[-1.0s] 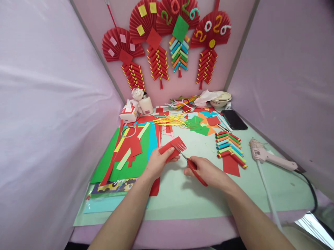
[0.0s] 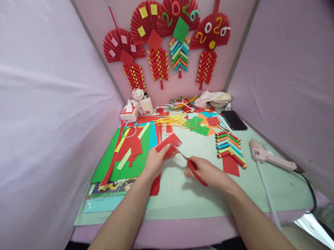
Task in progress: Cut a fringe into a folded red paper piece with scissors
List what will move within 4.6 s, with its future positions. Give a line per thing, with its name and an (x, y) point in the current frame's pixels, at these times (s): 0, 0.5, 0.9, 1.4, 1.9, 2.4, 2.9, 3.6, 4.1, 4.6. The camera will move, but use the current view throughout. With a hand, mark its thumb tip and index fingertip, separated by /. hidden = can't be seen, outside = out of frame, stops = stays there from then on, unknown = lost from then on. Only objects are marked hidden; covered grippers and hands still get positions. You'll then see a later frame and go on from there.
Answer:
folded red paper with fringe: (170, 144) (170, 144) (171, 145) (171, 145) (175, 148) (174, 148) (174, 147) (171, 144) stops

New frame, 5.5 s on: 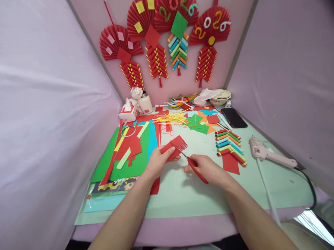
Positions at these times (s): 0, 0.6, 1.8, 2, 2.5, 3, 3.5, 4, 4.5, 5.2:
left hand: (175, 148)/(178, 149) (175, 147)/(177, 148) (171, 144)/(174, 144) (171, 144)/(173, 144) (172, 145)/(174, 145) (175, 148)/(178, 147) (175, 148)/(177, 148) (173, 147)/(176, 147) stops

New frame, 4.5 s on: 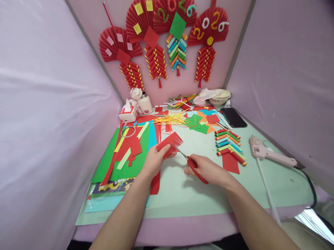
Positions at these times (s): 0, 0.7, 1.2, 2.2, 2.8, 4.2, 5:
left hand: (171, 145)/(174, 146) (171, 146)/(174, 146) (171, 145)/(174, 145) (176, 149)/(179, 150) (176, 149)/(179, 150) (172, 146)/(174, 145) (177, 149)/(180, 151)

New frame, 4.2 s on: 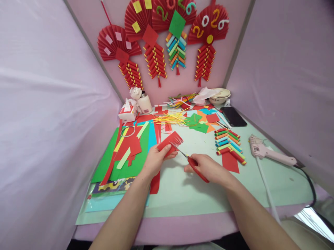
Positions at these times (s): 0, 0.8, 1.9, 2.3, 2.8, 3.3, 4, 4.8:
left hand: (171, 145)/(174, 145) (176, 149)/(179, 150) (173, 147)/(175, 147) (172, 147)/(175, 147) (172, 146)/(176, 147) (177, 150)/(179, 152) (177, 150)/(179, 151) (172, 146)/(174, 147)

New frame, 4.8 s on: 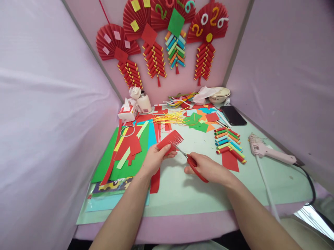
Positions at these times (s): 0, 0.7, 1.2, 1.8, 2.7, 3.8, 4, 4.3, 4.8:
folded red paper with fringe: (171, 141) (172, 142) (172, 142) (176, 146) (175, 145) (172, 142) (173, 142) (174, 143) (176, 145)
left hand: (171, 145)/(174, 146) (173, 146)/(175, 146) (173, 147)/(175, 147) (175, 149)/(179, 150) (176, 149)/(179, 150) (173, 147)/(175, 147) (173, 147)/(175, 147) (175, 148)/(177, 149) (177, 149)/(179, 150)

